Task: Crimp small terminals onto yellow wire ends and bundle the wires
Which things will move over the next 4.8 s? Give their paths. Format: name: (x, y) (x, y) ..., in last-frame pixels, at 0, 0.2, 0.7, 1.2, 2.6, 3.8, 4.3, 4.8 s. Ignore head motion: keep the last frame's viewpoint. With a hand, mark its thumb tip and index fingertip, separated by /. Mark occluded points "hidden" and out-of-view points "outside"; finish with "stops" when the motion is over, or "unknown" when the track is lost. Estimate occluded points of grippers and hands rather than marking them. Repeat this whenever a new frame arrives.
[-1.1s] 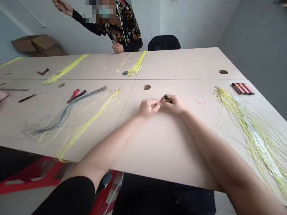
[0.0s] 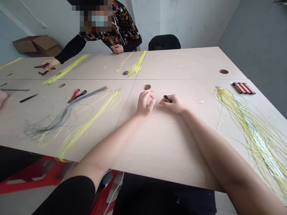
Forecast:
left hand: (156, 98)/(154, 100) (159, 99)/(158, 95) (159, 98)/(156, 97) (157, 103)/(156, 98) (155, 104)/(158, 107) (159, 101)/(160, 106) (162, 103)/(160, 106) (160, 102)/(155, 107)

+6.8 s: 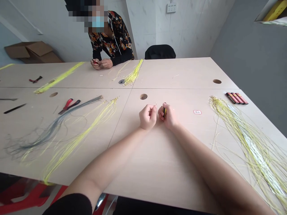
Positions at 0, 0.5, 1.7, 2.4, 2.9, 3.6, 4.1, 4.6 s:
right hand: (161, 104)/(163, 114) (158, 110)/(162, 120) (159, 110)/(163, 117) stops

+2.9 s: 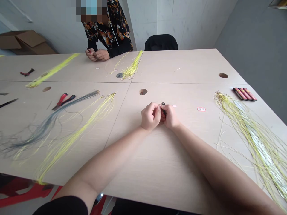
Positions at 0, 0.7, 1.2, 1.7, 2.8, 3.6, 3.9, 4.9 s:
black and yellow hand tool: (164, 110) (164, 110) (163, 110) (163, 110) (162, 108) (164, 109) (164, 109) (174, 103)
right hand: (160, 105)/(164, 113) (160, 105)/(164, 114) (160, 105)/(164, 113) (160, 106)/(163, 113) (158, 103)/(161, 112) (160, 103)/(163, 115) (160, 102)/(165, 115) (161, 103)/(161, 104)

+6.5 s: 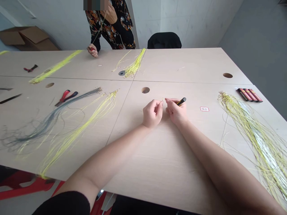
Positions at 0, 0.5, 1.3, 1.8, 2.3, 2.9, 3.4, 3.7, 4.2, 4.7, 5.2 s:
black and yellow hand tool: (181, 102) (180, 102) (180, 101) (178, 101) (178, 101) (174, 103) (172, 105) (172, 104) (175, 104) (175, 104) (178, 103)
single thin yellow wire: (163, 101) (163, 101) (169, 106) (172, 108) (164, 101) stops
left hand: (163, 102)/(160, 109) (163, 102)/(160, 109) (167, 109)/(168, 111) (169, 111)/(170, 113) (163, 103)/(162, 110) stops

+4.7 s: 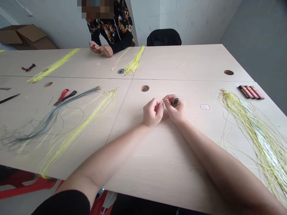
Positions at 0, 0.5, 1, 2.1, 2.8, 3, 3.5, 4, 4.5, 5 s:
black and yellow hand tool: (175, 102) (178, 101) (170, 104) (167, 107) (167, 107) (167, 107) (166, 107) (169, 104) (176, 100) (173, 102)
left hand: (164, 101)/(160, 109) (164, 102)/(160, 109) (165, 107)/(167, 108) (161, 102)/(159, 108) stops
right hand: (163, 99)/(164, 101) (166, 97)/(168, 99) (171, 96)/(167, 108) (163, 100)/(165, 114) (162, 103)/(166, 111) (162, 102)/(166, 111) (161, 102)/(166, 110) (164, 99)/(167, 110) (163, 98)/(162, 100) (162, 98)/(164, 102)

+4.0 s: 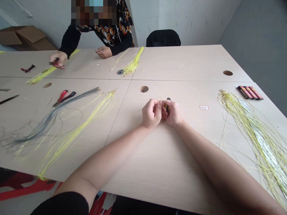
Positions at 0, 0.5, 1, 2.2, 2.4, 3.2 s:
black and yellow hand tool: (168, 105) (175, 101) (172, 103) (175, 102) (175, 101) (171, 106)
right hand: (163, 100)/(166, 111) (162, 99)/(162, 101) (161, 99)/(163, 103) (162, 99)/(163, 102) (162, 99)/(164, 101) (160, 104)/(158, 103)

